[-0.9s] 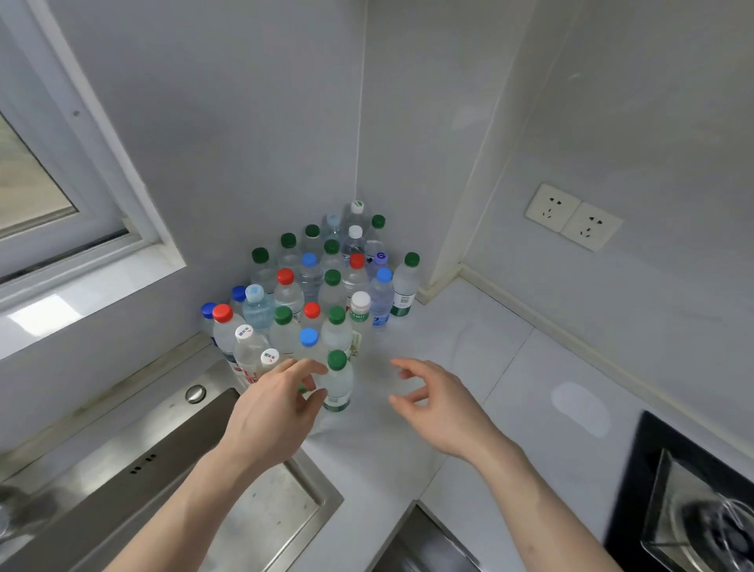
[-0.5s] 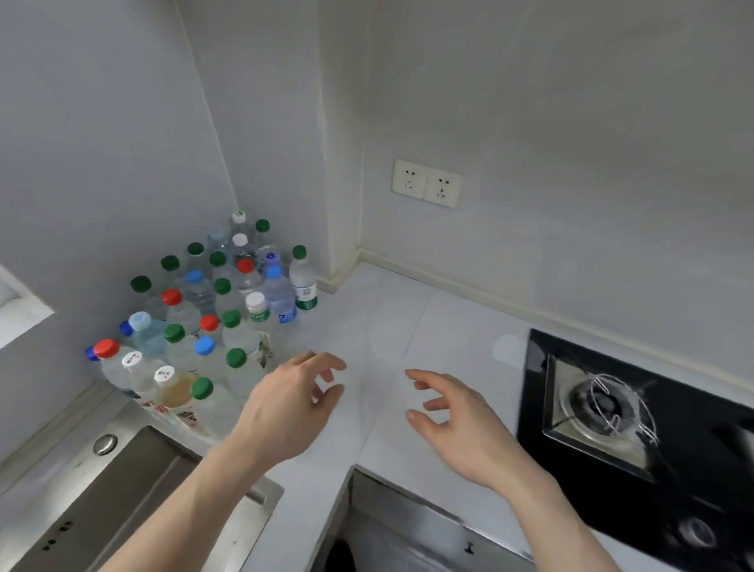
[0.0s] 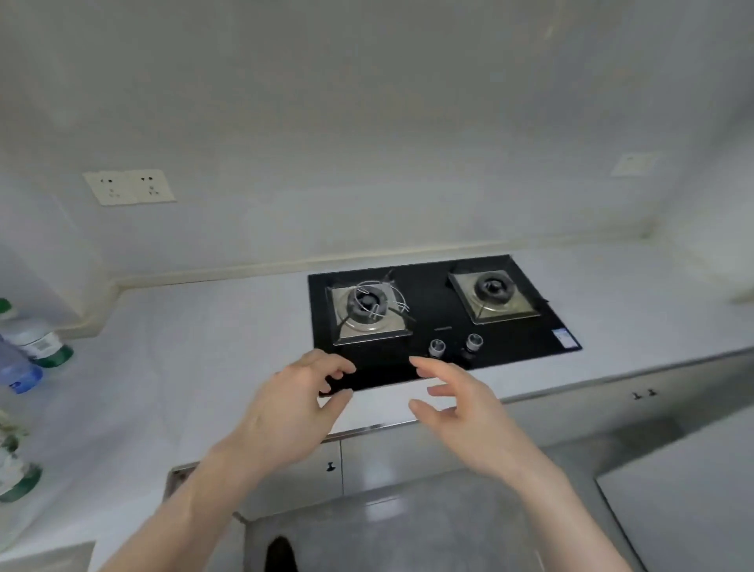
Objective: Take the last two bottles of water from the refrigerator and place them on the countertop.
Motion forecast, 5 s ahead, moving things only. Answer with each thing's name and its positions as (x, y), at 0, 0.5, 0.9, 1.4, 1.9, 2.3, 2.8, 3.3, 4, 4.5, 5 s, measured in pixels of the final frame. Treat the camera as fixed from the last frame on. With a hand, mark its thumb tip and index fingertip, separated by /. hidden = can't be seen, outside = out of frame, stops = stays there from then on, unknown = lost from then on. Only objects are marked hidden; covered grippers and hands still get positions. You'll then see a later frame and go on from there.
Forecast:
left hand: (348, 388)/(356, 369) (638, 435)/(647, 417) outside outside outside outside outside outside outside outside outside
right hand: (411, 399)/(409, 356) (726, 488)/(741, 442) outside outside outside outside outside outside outside outside outside

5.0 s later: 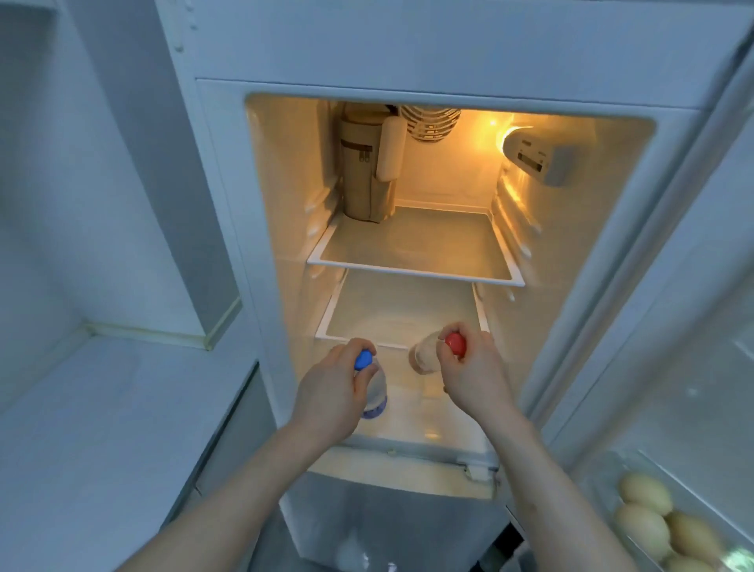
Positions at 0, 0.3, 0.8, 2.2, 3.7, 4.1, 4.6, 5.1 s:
water bottle with blue cap and blue label: (371, 387) (319, 550) outside hidden hidden hidden hidden hidden
water bottle with red cap and red label: (432, 354) (393, 509) outside hidden hidden hidden hidden hidden
left hand: (369, 361)/(372, 354) (318, 498)/(315, 503) outside unknown
right hand: (445, 342)/(441, 341) (389, 452)/(384, 450) outside unknown

